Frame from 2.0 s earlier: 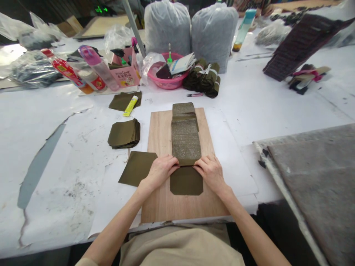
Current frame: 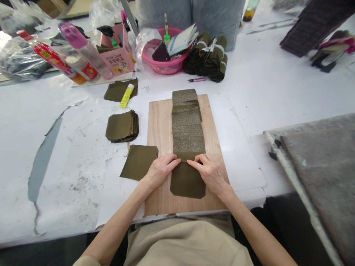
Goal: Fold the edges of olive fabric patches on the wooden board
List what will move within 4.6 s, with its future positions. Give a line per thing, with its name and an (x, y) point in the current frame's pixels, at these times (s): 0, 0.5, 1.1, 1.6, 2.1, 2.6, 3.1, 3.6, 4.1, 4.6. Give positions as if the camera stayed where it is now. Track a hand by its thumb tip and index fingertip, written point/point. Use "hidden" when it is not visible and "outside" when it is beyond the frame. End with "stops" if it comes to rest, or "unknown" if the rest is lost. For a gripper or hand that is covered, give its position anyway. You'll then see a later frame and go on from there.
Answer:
left hand: (175, 164)/(180, 161) (176, 165)/(180, 162) (175, 166)/(180, 162) (173, 167)/(178, 160) (176, 170)/(185, 161) (178, 170)/(187, 161) (182, 170)/(191, 162) (183, 170)/(195, 162) (186, 169)/(198, 162) (187, 170)/(198, 163)
right hand: (196, 165)/(188, 161) (195, 165)/(186, 161) (194, 165)/(186, 161) (194, 165)/(186, 161) (197, 164)/(191, 162) (199, 164)/(193, 162) (202, 165)/(196, 163) (207, 164)/(201, 163) (209, 166)/(203, 164) (209, 166)/(205, 165)

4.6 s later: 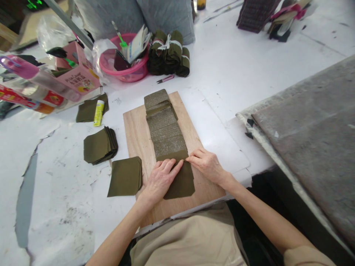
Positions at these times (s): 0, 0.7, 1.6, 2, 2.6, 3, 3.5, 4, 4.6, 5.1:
left hand: (171, 171)/(181, 162) (174, 171)/(180, 164) (177, 178)/(180, 169) (177, 174)/(180, 165) (168, 174)/(172, 165) (168, 173)/(174, 163) (170, 172)/(177, 162) (170, 171)/(180, 161) stops
right hand: (191, 161)/(187, 161) (190, 160)/(188, 161) (186, 161)/(183, 161) (182, 159)/(183, 161) (183, 160)/(181, 161) (185, 160)/(182, 162) (187, 161)/(182, 162) (190, 161)/(186, 162) stops

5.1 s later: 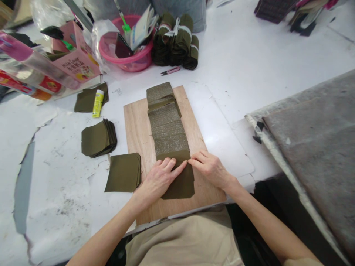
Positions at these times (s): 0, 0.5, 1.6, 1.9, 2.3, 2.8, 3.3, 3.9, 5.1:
olive fabric patch: (178, 177) (178, 177) (178, 178) (177, 177) (174, 177) (174, 181) (164, 202) (123, 174) (122, 173)
left hand: (171, 171)/(184, 161) (171, 171)/(185, 162) (173, 171)/(184, 161) (165, 173)/(175, 162) (151, 174)/(151, 172) (156, 179)/(158, 176) (162, 190)/(166, 187) (105, 176)/(102, 166) (130, 181)/(115, 171)
right hand: (194, 164)/(189, 163) (195, 164)/(190, 162) (198, 165)/(188, 160) (197, 168)/(187, 160) (197, 165)/(191, 161) (182, 166)/(185, 167) (181, 182)/(186, 184) (177, 178)/(179, 177) (182, 178)/(179, 169)

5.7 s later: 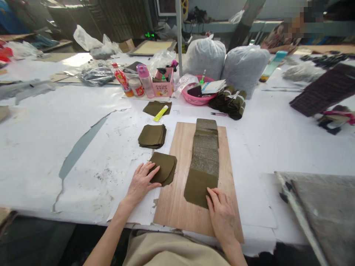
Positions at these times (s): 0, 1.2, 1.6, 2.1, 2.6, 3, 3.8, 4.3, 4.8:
olive fabric patch: (200, 188) (197, 206) (195, 207) (195, 208) (197, 207) (197, 208) (197, 208) (197, 208) (197, 214)
speckled olive fabric pieces: (205, 162) (205, 162) (205, 162) (205, 162) (203, 173) (202, 174) (202, 174) (203, 174) (200, 195)
left hand: (160, 181)/(159, 167) (187, 203)/(190, 201) (188, 195)/(191, 192) (192, 186)/(194, 185) (190, 186)/(196, 182) (190, 186)/(196, 181) (190, 186)/(196, 182) (189, 186)/(196, 180) (192, 190)/(194, 177)
right hand: (209, 197)/(208, 189) (205, 198)/(203, 197) (201, 190)/(201, 190) (203, 191)/(203, 188) (211, 191)/(210, 186) (214, 167)/(214, 162) (216, 165)/(216, 166) (218, 169)/(218, 171) (224, 203)/(224, 203)

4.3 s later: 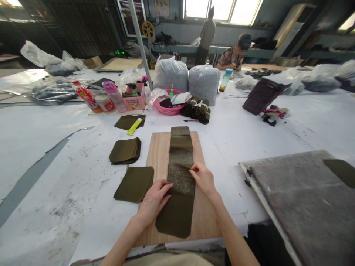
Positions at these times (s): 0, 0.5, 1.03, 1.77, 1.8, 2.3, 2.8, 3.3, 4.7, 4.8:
olive fabric patch: (175, 214) (172, 219) (167, 225) (170, 228) stops
speckled olive fabric pieces: (181, 179) (178, 200) (188, 195) (188, 192) (188, 192) (188, 191) (189, 190) (189, 192) (189, 189) (189, 189)
left hand: (168, 194)/(173, 186) (169, 197)/(170, 183) (175, 198)/(177, 184) (173, 199)/(173, 196) (173, 199)/(173, 196) (172, 200)/(172, 200) (171, 202)/(176, 197) (174, 202)/(172, 203) (169, 203)/(174, 201) (169, 203)/(173, 202)
right hand: (192, 170)/(192, 172) (194, 200)/(196, 200) (212, 188)/(210, 187) (189, 212)/(189, 209) (189, 212)/(189, 209) (190, 210)/(190, 208) (183, 210)/(183, 213) (191, 216)/(191, 216) (183, 208)/(177, 204) (182, 208)/(177, 204)

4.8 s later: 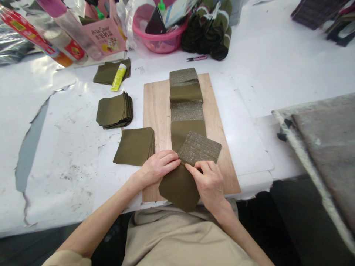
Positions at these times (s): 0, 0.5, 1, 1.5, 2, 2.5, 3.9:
olive fabric patch: (180, 187) (180, 187) (180, 185) (185, 187) (188, 188) stops
left hand: (176, 166)/(181, 163) (176, 166)/(181, 164) (170, 167)/(177, 159) (175, 171)/(185, 163) (181, 176)/(192, 167) (185, 178)/(198, 171) (185, 178)/(201, 174)
right hand: (193, 169)/(186, 166) (192, 170)/(185, 165) (191, 170)/(185, 165) (199, 173)/(194, 169) (206, 177)/(200, 171) (212, 181)/(205, 175) (214, 184)/(205, 174)

